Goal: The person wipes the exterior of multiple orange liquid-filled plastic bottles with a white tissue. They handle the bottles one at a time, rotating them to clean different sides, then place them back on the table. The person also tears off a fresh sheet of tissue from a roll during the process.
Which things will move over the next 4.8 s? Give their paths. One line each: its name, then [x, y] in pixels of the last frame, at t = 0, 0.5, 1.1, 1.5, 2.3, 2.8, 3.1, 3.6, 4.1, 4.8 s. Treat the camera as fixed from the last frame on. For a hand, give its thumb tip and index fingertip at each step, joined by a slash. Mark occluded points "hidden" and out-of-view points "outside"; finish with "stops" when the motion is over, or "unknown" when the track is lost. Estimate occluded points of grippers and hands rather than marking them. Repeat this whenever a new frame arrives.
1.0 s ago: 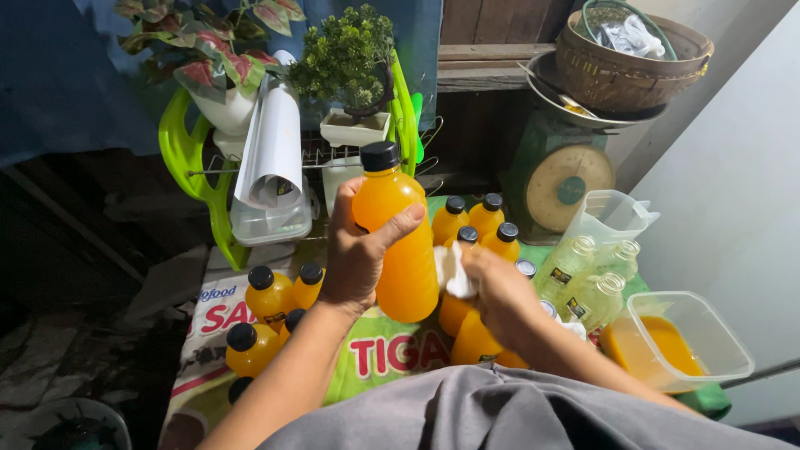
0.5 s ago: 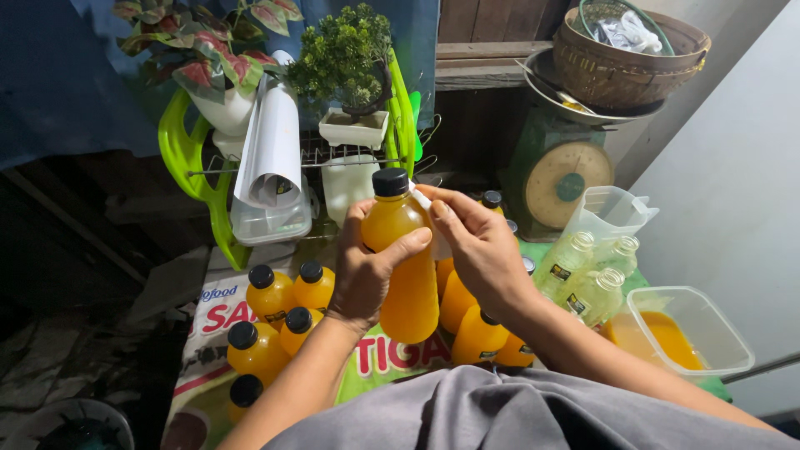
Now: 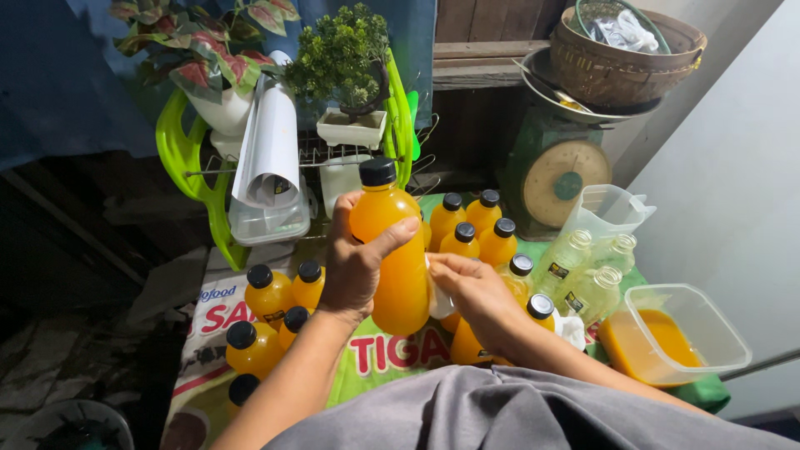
orange juice bottle with black cap: [391, 250] [396, 249] [393, 246] [374, 259] [375, 238] [376, 241] [379, 245] [384, 254] [379, 240] [390, 232]
white tissue: [439, 294] [437, 323] [443, 310] [438, 300] [418, 257] [435, 308] [429, 229] [422, 243] [433, 296] [425, 311]
left hand: [409, 226]/[379, 196] [415, 229]/[390, 195] [428, 238]/[381, 201] [390, 233]/[369, 209] [385, 211]/[368, 191] [390, 220]/[373, 190] [392, 229]/[370, 194] [396, 239]/[384, 207] [390, 222]/[375, 191] [416, 232]/[379, 182]
right hand: [434, 264]/[415, 263] [439, 272]/[406, 300] [439, 274]/[423, 281] [422, 287]/[423, 289] [421, 260]/[413, 232] [432, 286]/[417, 287] [447, 222]/[432, 213] [418, 214]/[398, 215] [423, 268]/[407, 271] [435, 264]/[400, 276]

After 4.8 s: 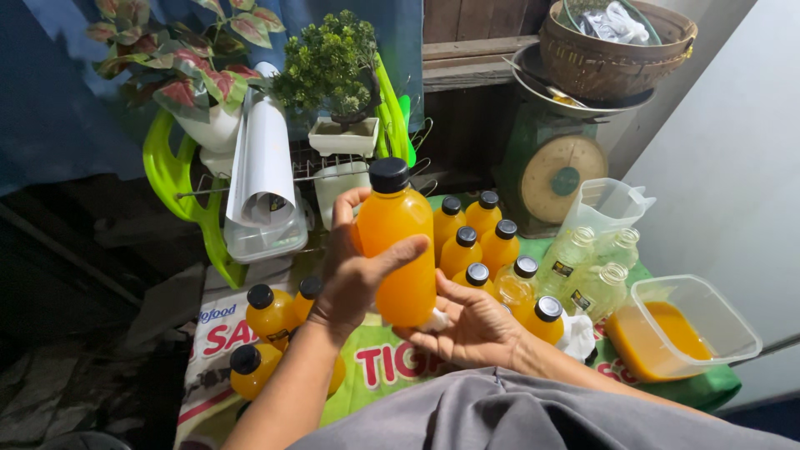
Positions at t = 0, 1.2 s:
orange juice bottle with black cap: [398, 245] [380, 259]
white tissue: [436, 320] [431, 222]
left hand: [425, 243]/[383, 193] [407, 265]/[382, 223]
right hand: [443, 272]/[408, 285] [454, 222]/[432, 208]

